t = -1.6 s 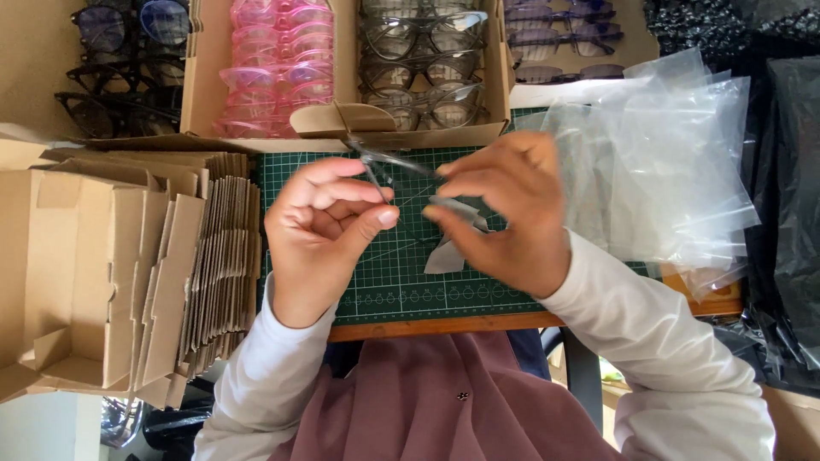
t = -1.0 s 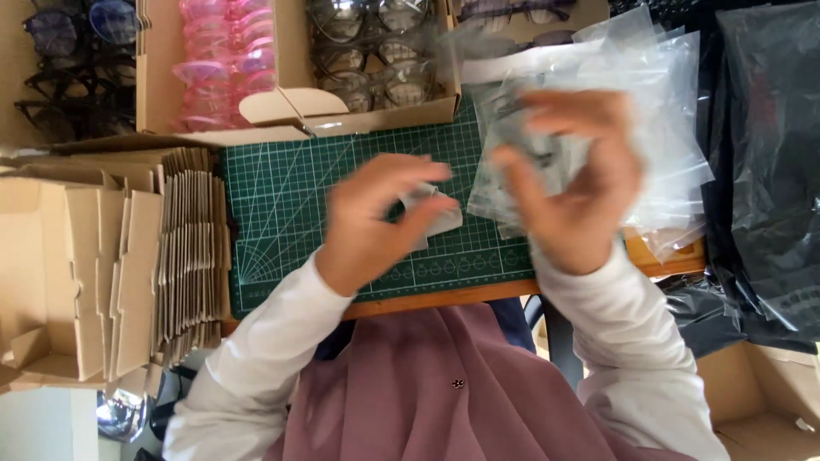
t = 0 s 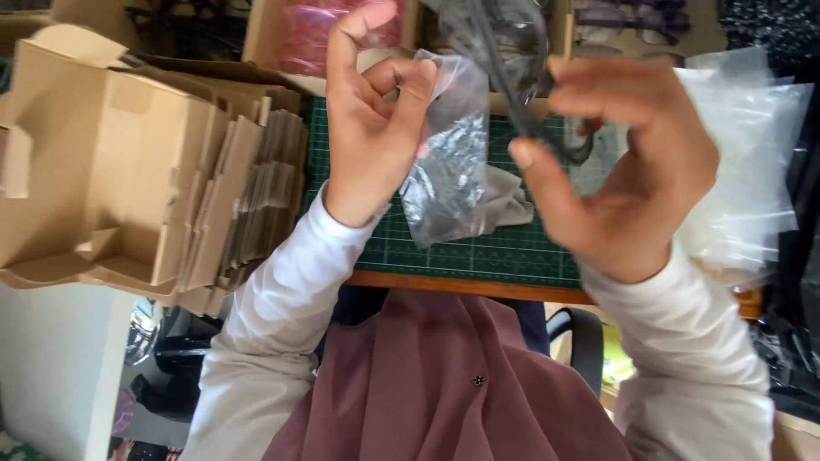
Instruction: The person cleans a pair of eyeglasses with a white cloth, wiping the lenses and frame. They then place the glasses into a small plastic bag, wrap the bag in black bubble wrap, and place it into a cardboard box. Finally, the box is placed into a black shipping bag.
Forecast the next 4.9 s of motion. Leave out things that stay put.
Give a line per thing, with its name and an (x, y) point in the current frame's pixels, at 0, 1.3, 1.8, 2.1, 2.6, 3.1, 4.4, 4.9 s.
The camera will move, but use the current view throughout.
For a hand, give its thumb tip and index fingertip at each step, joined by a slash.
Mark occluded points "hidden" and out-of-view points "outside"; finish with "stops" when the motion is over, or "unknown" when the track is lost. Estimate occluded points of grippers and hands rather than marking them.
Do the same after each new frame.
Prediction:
grey-framed eyeglasses: (512, 83) (525, 151) (507, 125) (475, 144) (496, 150) (448, 218) hidden (689, 221)
small clear plastic bag: (448, 151) (443, 157) (448, 146) (442, 167) (462, 176) (444, 207) (715, 187) (732, 212)
left hand: (432, 67)/(400, 25) (471, 177)/(464, 115) (484, 176)/(469, 87) (489, 184)/(478, 93) (478, 184)/(498, 95) (464, 147)/(468, 74) (719, 166)/(781, 159) outside
right hand: (521, 134)/(564, 100) (553, 166)/(541, 124) (568, 105)/(598, 88) (521, 120)/(537, 108) (546, 112)/(581, 73) (483, 165)/(486, 117) (672, 187)/(719, 151) (755, 205)/(768, 199)

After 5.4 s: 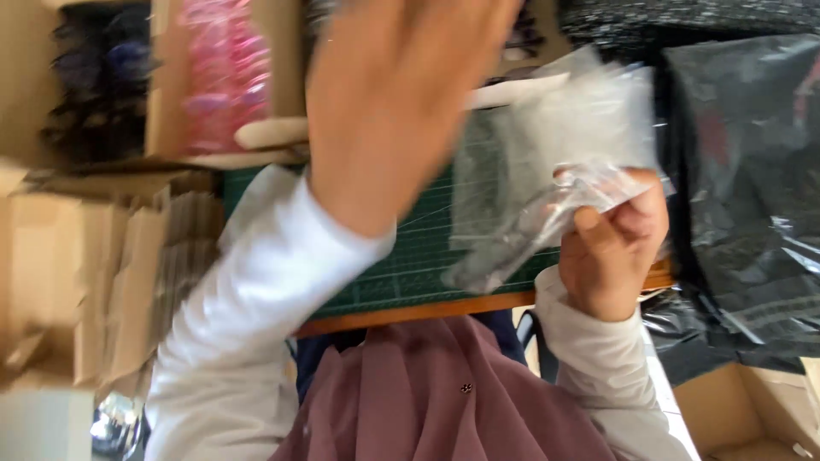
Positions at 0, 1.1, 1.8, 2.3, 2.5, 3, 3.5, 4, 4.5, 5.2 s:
grey-framed eyeglasses: (516, 239) (472, 185) (399, 282) (391, 291) (381, 287) (388, 302) (395, 306) hidden hidden hidden
small clear plastic bag: (538, 228) (478, 168) (404, 282) (394, 291) (384, 287) (392, 301) (397, 306) hidden hidden hidden
black bubble wrap sheet: hidden (402, 185) (390, 204) (403, 202) (403, 201) (402, 203) (403, 205) (407, 200) (398, 200) (392, 215)
left hand: outside (383, 310)/(366, 271) (358, 320)/(344, 272) (361, 312)/(353, 268) (348, 297)/(351, 263) (353, 338)/(350, 285) (347, 318)/(351, 293) (354, 270)/(353, 253) (357, 259)/(344, 226) (346, 304)/(347, 273)
right hand: (584, 218)/(603, 188) (491, 116)/(500, 93) (450, 271)/(467, 300) (420, 289)/(445, 274) (416, 324)/(417, 301) (431, 334)/(422, 302) (453, 307)/(437, 295) (461, 258)/(468, 234) (440, 261)/(428, 275) (441, 285)/(436, 270)

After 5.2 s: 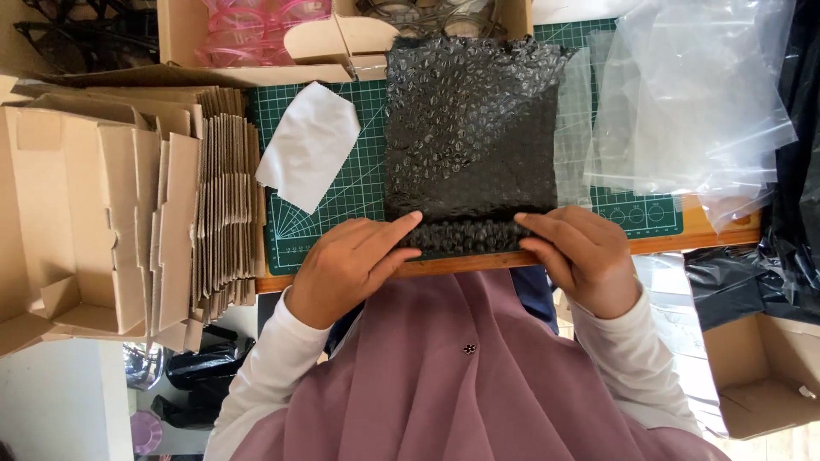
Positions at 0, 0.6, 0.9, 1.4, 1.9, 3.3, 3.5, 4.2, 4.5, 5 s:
black bubble wrap sheet: (471, 151) (469, 146) (441, 149) (441, 169) (444, 180) (428, 196) (388, 191) (278, 146) (284, 158) (293, 179)
small cardboard box: (54, 218) (54, 218) (54, 218) (54, 218) (54, 218) (54, 218) (54, 218) (60, 228) (3, 221) (444, 148)
left hand: (413, 252)/(417, 217) (447, 240)/(458, 224) (419, 245)/(426, 235) (417, 253)/(429, 233) (411, 193)/(390, 166) (418, 235)/(408, 202) (381, 215)/(377, 198) (295, 249)/(283, 241) (296, 265)/(283, 257) (314, 256)/(296, 233)
right hand: (524, 234)/(518, 217) (545, 186)/(560, 171) (561, 181)/(584, 155) (487, 234)/(468, 213) (504, 196)/(500, 184) (471, 175)/(496, 161) (398, 175)/(417, 162) (63, 216)/(111, 235) (10, 254)/(8, 251) (494, 207)/(464, 211)

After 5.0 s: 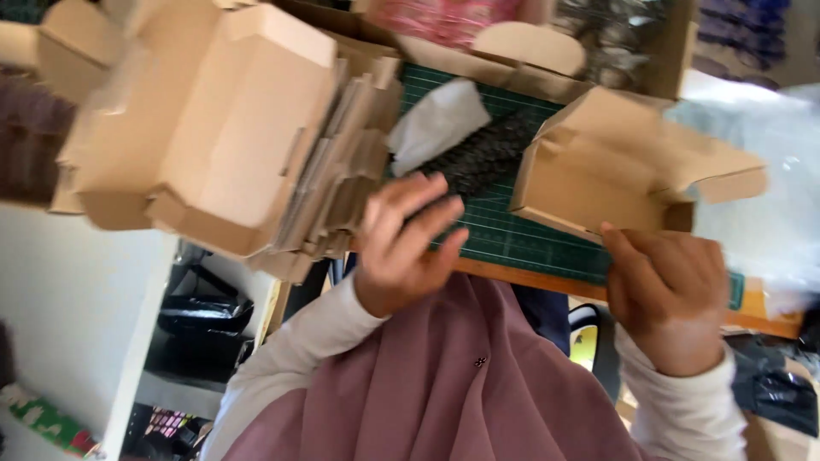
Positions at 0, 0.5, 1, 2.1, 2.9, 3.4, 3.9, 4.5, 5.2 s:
black bubble wrap sheet: (477, 156) (481, 132) (612, 252) (579, 206) (590, 215) (590, 215) (590, 215) hidden hidden
small cardboard box: (615, 173) (595, 195) (604, 187) (596, 190) (609, 199) (607, 205) (602, 208) (600, 209) (602, 216)
left hand: (463, 231)/(458, 206) (447, 180)/(448, 126) (575, 262)/(606, 261) (532, 224)/(548, 202) (528, 218)/(523, 168) (525, 224)/(529, 187) (531, 235)/(528, 211) (525, 233)/(525, 221) (540, 237)/(537, 229)
right hand: (634, 238)/(604, 233) (593, 244)/(576, 236) (656, 265)/(706, 240) (627, 201)/(640, 195) (700, 201)/(734, 176) (681, 225)/(695, 200) (624, 249)/(638, 231) (591, 241)/(590, 240) (584, 240)/(604, 244)

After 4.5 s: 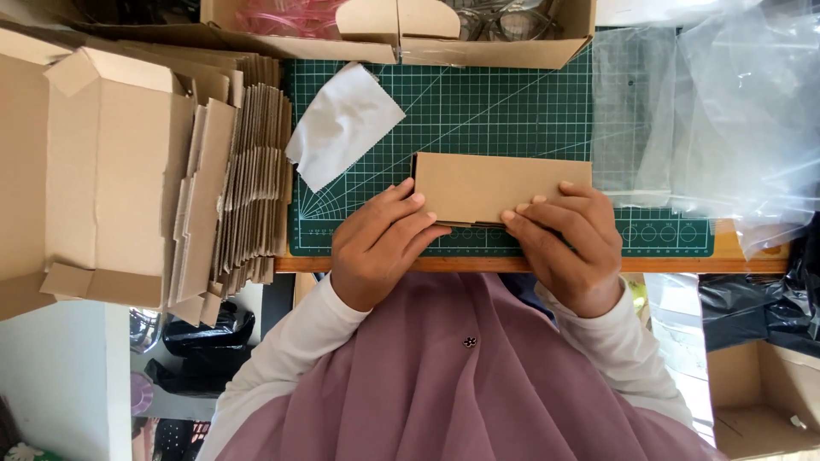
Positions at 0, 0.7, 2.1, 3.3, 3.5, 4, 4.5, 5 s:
small cardboard box: (501, 188) (510, 193) (722, 308) (652, 193) (655, 191) (598, 192) (587, 221) (559, 232)
black plastic shipping bag: hidden hidden outside (417, 162) (429, 168) (458, 186) (441, 177) (432, 168)
left hand: (443, 222)/(434, 212) (456, 225)/(447, 219) outside (510, 201)/(529, 196) (516, 191)/(531, 190) (554, 251)/(543, 186) (534, 240)/(503, 160) (536, 263)/(510, 165)
right hand: (510, 220)/(507, 220) (511, 216)/(526, 220) (687, 359)/(711, 351) (614, 229)/(649, 227) (620, 223)/(649, 223) (587, 219)/(585, 224) (587, 263)/(570, 220) (544, 261)/(558, 223)

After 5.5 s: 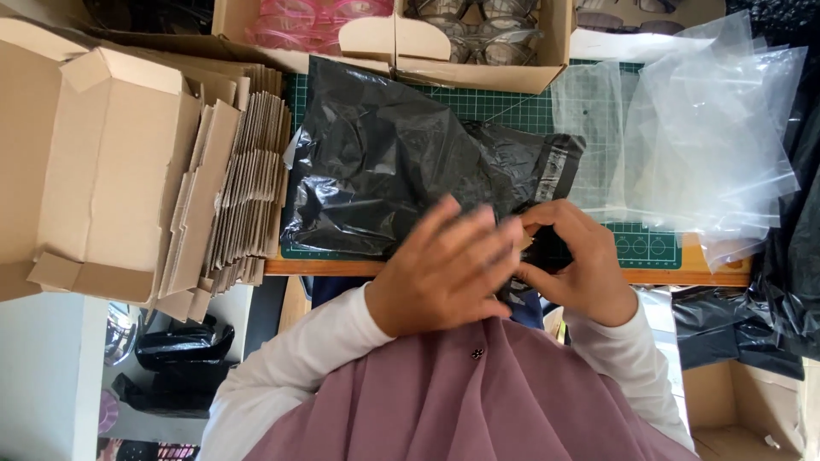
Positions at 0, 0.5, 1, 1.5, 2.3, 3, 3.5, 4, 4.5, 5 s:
small cardboard box: (525, 238) (496, 245) (489, 245) (482, 245) hidden hidden hidden hidden hidden hidden
black plastic shipping bag: (416, 166) (410, 175) (398, 184) (402, 181) (399, 186) (405, 200) (401, 186) (414, 182) (428, 187) (445, 184)
left hand: (520, 326)/(520, 252) (485, 296)/(481, 293) (487, 297)/(492, 285) (454, 249)/(445, 212) (513, 278)/(509, 178) (475, 277)/(452, 187) (471, 264)/(462, 174) (423, 238)/(395, 175) (426, 231)/(403, 166) (396, 224)/(405, 173)
right hand: (505, 263)/(520, 228) (480, 263)/(493, 228) (487, 256)/(476, 239) (459, 270)/(477, 213) (487, 263)/(469, 232) (496, 250)/(485, 241) (479, 266)/(457, 193) (481, 232)/(449, 174) (483, 234)/(471, 180) (562, 248)/(605, 172)

